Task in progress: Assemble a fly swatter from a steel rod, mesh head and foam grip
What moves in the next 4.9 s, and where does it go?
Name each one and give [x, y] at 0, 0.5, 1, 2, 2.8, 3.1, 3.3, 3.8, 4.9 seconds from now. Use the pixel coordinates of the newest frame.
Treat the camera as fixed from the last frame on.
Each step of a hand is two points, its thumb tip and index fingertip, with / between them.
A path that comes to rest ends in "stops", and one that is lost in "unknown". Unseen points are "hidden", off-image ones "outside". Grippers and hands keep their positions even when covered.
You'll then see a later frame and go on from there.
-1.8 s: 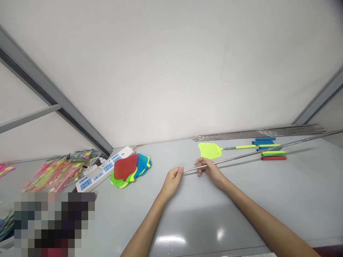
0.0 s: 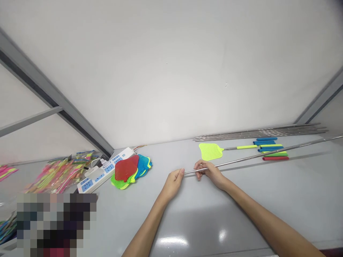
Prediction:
long steel rod: [260, 155] [260, 157] [262, 156] [263, 156] [263, 156] [263, 152] [264, 150] [262, 161] [262, 164]
right hand: [201, 166]/[197, 169] [199, 167]/[194, 170] [201, 164]/[195, 167] [201, 163]/[195, 167] [201, 163]/[195, 167] [201, 162]/[195, 167] [201, 163]/[195, 168] [199, 164]/[193, 170] [196, 167]/[190, 172]

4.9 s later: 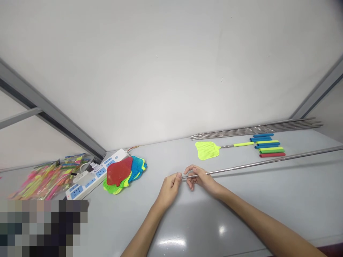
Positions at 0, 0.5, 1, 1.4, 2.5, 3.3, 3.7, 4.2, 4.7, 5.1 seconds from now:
long steel rod: [259, 163] [258, 161] [259, 160] [260, 166] [260, 164] [260, 160] [259, 161] [241, 165] [239, 174] [242, 163]
right hand: [193, 168]/[187, 174] [192, 168]/[187, 173] [192, 168]/[188, 173] [192, 168]/[187, 174] [192, 167]/[199, 182] [193, 167]/[199, 184] [192, 168]/[196, 185] [192, 168]/[195, 186] [192, 169]/[198, 180] [200, 161]/[203, 175]

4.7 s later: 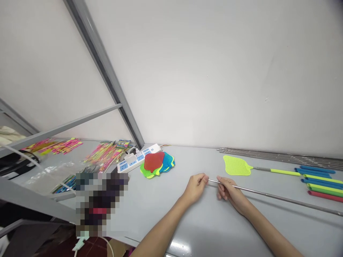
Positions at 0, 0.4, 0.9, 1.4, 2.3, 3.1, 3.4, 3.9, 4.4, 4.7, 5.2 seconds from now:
long steel rod: [275, 197] [282, 187] [287, 185] [287, 182] [287, 192] [304, 192] [303, 191] [304, 185] [303, 189] stops
right hand: [219, 177]/[224, 190] [228, 172]/[229, 186] [227, 173]/[228, 189] [227, 173]/[227, 189] [224, 175]/[220, 190] [223, 174]/[217, 185] [224, 174]/[216, 185] [223, 176]/[222, 192] [222, 177]/[220, 194] stops

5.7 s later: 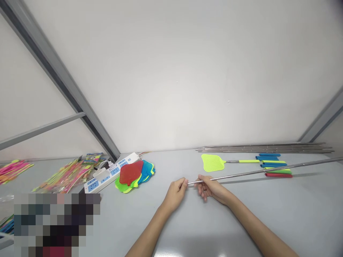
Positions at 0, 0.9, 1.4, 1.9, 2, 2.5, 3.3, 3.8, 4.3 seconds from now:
left hand: [187, 181]/[188, 191] [186, 180]/[186, 187] [190, 185]/[187, 195] [190, 186]/[188, 196] [190, 186]/[188, 196] [191, 187]/[190, 198] stops
right hand: [200, 175]/[195, 186] [201, 174]/[195, 182] [202, 174]/[201, 193] [201, 178]/[203, 196] [201, 178]/[203, 197] [200, 178]/[200, 198] [199, 177]/[195, 190] [199, 178]/[197, 193] [198, 179]/[198, 196]

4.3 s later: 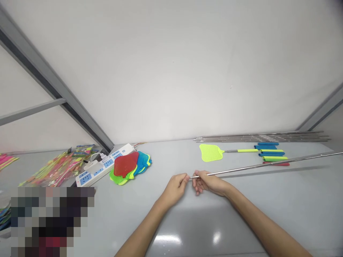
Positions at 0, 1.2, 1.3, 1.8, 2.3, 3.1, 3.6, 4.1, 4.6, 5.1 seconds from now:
long steel rod: [264, 165] [268, 162] [269, 162] [267, 162] [278, 158] [277, 157] [257, 157] [258, 158] [254, 164] [249, 165]
right hand: [196, 170]/[195, 186] [196, 169]/[192, 179] [196, 169]/[192, 179] [196, 169]/[193, 179] [195, 171]/[197, 188] [194, 171]/[195, 186] [195, 170]/[193, 181] [195, 170]/[192, 179] [195, 169]/[190, 177] [194, 168]/[192, 180]

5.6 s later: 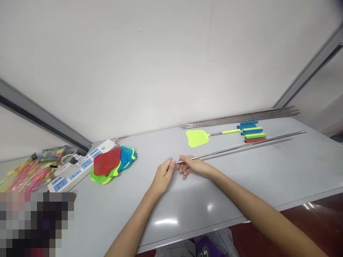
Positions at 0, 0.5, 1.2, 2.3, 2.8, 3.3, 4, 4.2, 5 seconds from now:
long steel rod: [241, 147] [234, 150] [232, 151] [229, 149] [232, 145] [255, 144] stops
left hand: [175, 162]/[175, 171] [174, 162]/[175, 170] [173, 162]/[176, 168] [171, 164]/[168, 171] [175, 165]/[170, 175] [177, 165]/[175, 174] [180, 164]/[183, 175] [180, 164]/[182, 176] [178, 163]/[177, 174]
right hand: [180, 156]/[177, 168] [180, 156]/[178, 167] [180, 155]/[177, 168] [180, 155]/[177, 168] [182, 155]/[190, 172] [181, 158]/[190, 174] [180, 159]/[188, 175] [180, 158]/[188, 176] [179, 159]/[184, 177]

